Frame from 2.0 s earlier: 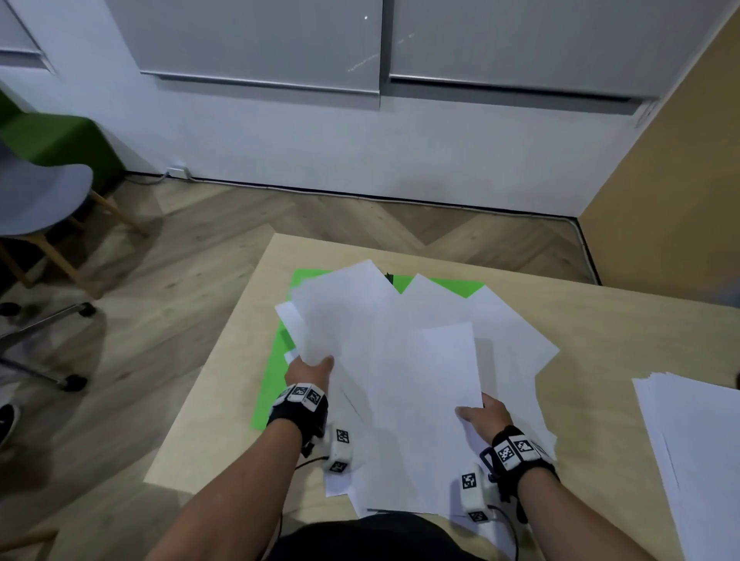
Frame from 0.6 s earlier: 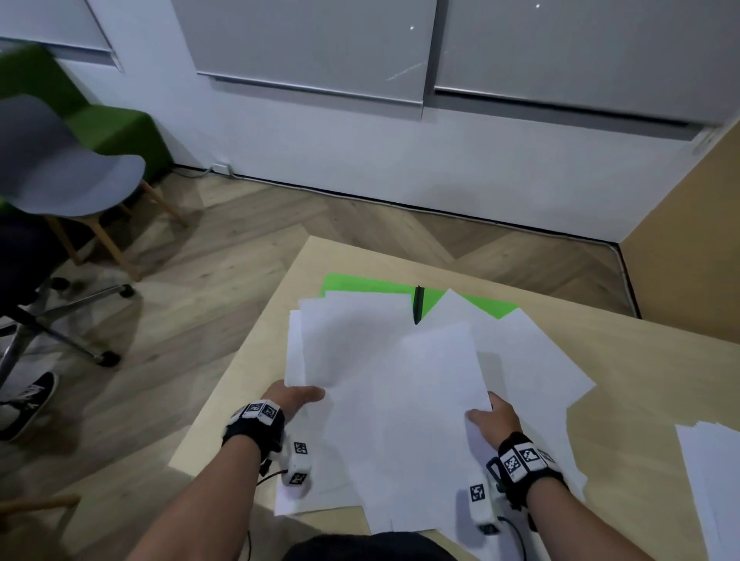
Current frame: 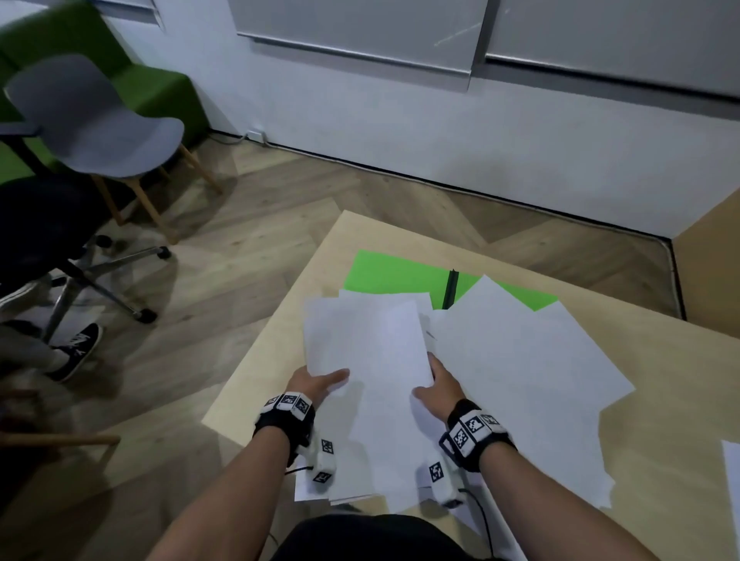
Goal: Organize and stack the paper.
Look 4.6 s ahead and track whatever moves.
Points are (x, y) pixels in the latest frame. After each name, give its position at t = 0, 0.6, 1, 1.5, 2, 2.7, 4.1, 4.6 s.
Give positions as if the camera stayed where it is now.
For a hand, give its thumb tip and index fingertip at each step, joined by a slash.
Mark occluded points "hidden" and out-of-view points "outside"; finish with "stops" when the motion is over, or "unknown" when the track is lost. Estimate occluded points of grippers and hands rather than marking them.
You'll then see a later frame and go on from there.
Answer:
bunch of white paper sheets: (370, 399) (348, 363) (380, 359) (446, 298) (515, 344) (536, 342) (720, 416) outside
left hand: (349, 375)/(335, 372) (322, 353)/(313, 350) (350, 351)/(348, 344) (402, 308)/(406, 293) (473, 349)/(463, 324) (481, 341)/(481, 318) (654, 449)/(660, 438) outside
right hand: (416, 390)/(423, 355) (422, 387)/(431, 365) (413, 356)/(429, 339) (473, 339)/(485, 323) (549, 369)/(563, 356) (565, 373)/(579, 356) outside outside

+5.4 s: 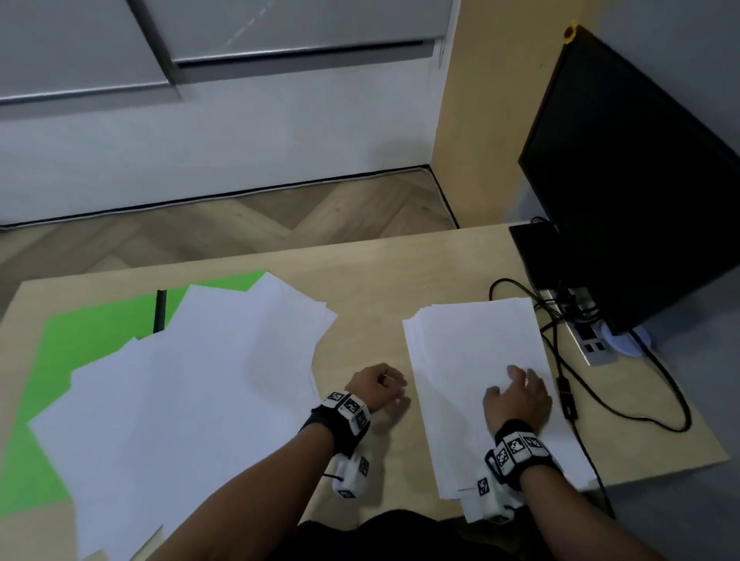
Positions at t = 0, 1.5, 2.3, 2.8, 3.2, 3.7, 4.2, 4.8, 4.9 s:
bunch of white paper sheets: hidden (200, 392) (168, 404) (182, 404) (159, 413) (156, 429) (172, 425) (151, 412) (142, 417)
left hand: (398, 391)/(404, 386) (156, 406)/(133, 406) (95, 429)/(98, 428) (116, 428)/(120, 426) (105, 420)/(94, 421) (107, 437)/(89, 431) (121, 396)/(104, 381) (87, 414)/(87, 394) (81, 414)/(91, 388)
right hand: (496, 391)/(510, 373) (211, 417)/(257, 380) (223, 361)/(271, 359) (243, 386)/(249, 390) (197, 448)/(216, 446) (217, 388)/(253, 388) (202, 406)/(236, 390) (197, 383)/(240, 370) (183, 390)/(218, 377)

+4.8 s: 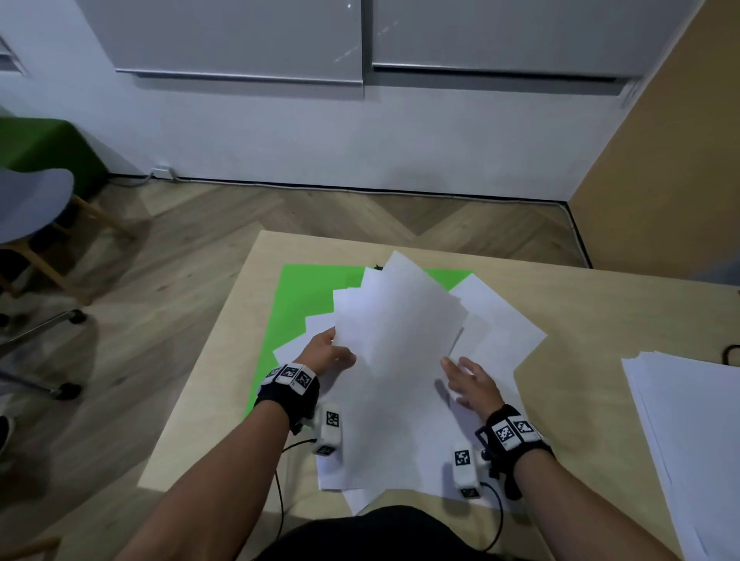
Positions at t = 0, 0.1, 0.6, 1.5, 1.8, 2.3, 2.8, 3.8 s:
bunch of white paper sheets: (395, 376) (390, 378) (406, 396) (395, 391) (397, 400) (405, 386) (401, 373) (384, 391)
left hand: (352, 361)/(357, 344) (353, 360)/(354, 339) (361, 382)/(348, 377) (371, 361)/(372, 340) (355, 381)/(351, 372) (359, 366)/(365, 351) (353, 353)/(365, 340) (340, 364)/(326, 355)
right hand: (443, 362)/(459, 361) (432, 365)/(442, 361) (449, 397)/(451, 403) (444, 360)/(443, 371) (432, 389)/(436, 381) (463, 354)/(476, 356) (447, 364)/(439, 346) (445, 361)/(449, 355)

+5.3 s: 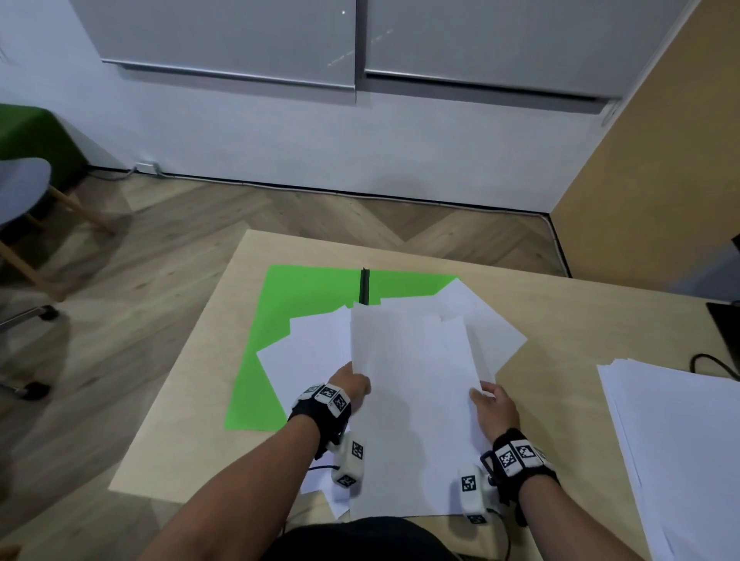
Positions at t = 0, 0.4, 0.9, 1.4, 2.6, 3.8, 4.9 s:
bunch of white paper sheets: (419, 407) (416, 414) (415, 368) (418, 326) (464, 346) (696, 463) hidden
thick stack of white paper: (682, 457) (682, 457) (682, 457) (682, 457) (682, 457) (682, 457) outside
left hand: (363, 389)/(365, 377) (372, 396)/(364, 380) (369, 367)/(360, 345) (371, 333)/(372, 309) (411, 377)/(411, 364) (648, 452)/(642, 440) (617, 420)/(567, 406)
right hand: (472, 393)/(476, 389) (448, 403)/(456, 398) (451, 387)/(449, 372) (440, 338)/(449, 323) (484, 385)/(490, 382) outside (696, 458)/(717, 472)

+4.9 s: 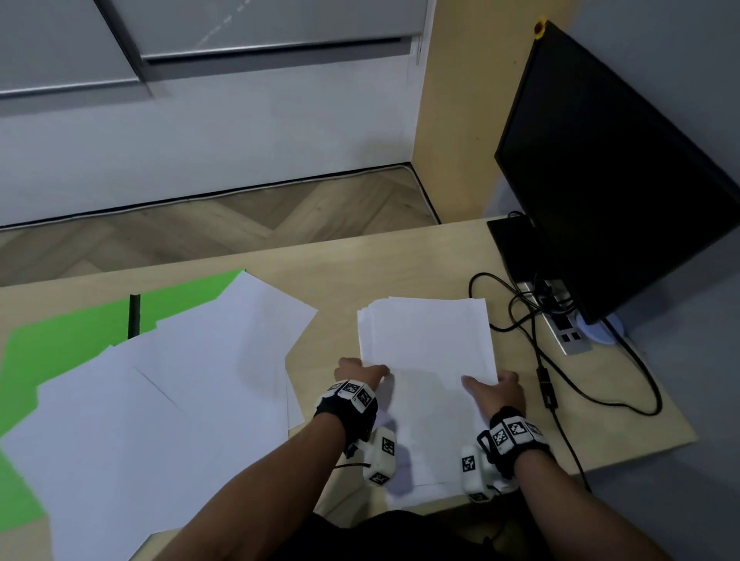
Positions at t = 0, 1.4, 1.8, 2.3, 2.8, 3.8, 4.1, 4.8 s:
thick stack of white paper: (431, 393) (418, 398) (410, 396) (413, 394) (426, 399) (423, 351) (423, 276) (430, 285)
left hand: (390, 368)/(360, 367) (374, 371)/(361, 387) (380, 369)/(353, 379) (382, 374)/(369, 375) (395, 378)/(366, 372) (390, 347)/(381, 342) (375, 296)/(362, 277) (387, 309)/(375, 294)
right hand: (462, 377)/(493, 379) (451, 363)/(469, 370) (443, 365)/(458, 367) (440, 370)/(459, 371) (448, 380)/(465, 377) (453, 346)/(459, 334) (458, 284)/(485, 259) (468, 279)/(498, 258)

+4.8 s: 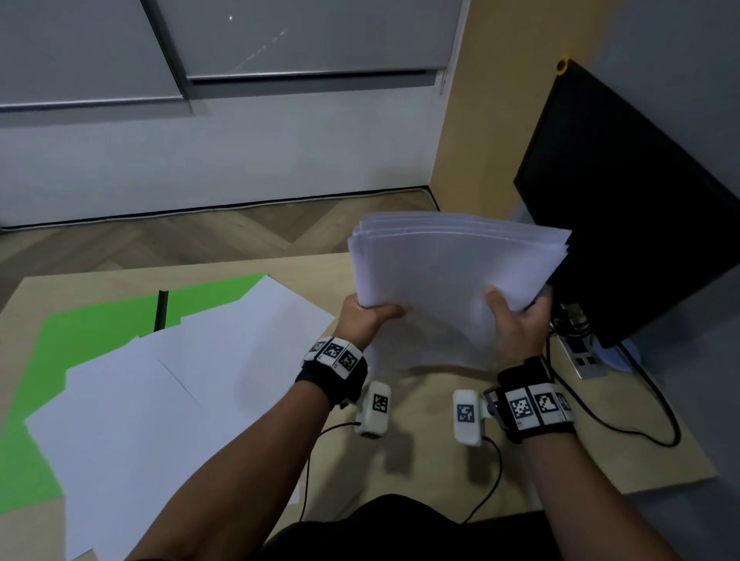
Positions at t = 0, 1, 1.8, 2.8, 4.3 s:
thick stack of white paper: (449, 295) (439, 312) (442, 310) (446, 290) (437, 306)
left hand: (406, 315)/(395, 301) (398, 316)/(384, 286) (399, 302)/(389, 272) (410, 303)/(406, 281) (400, 305)/(391, 275)
right hand: (487, 290)/(516, 273) (485, 310)/(496, 292) (490, 296)/(516, 277) (475, 309)/(489, 294) (476, 300)/(497, 270)

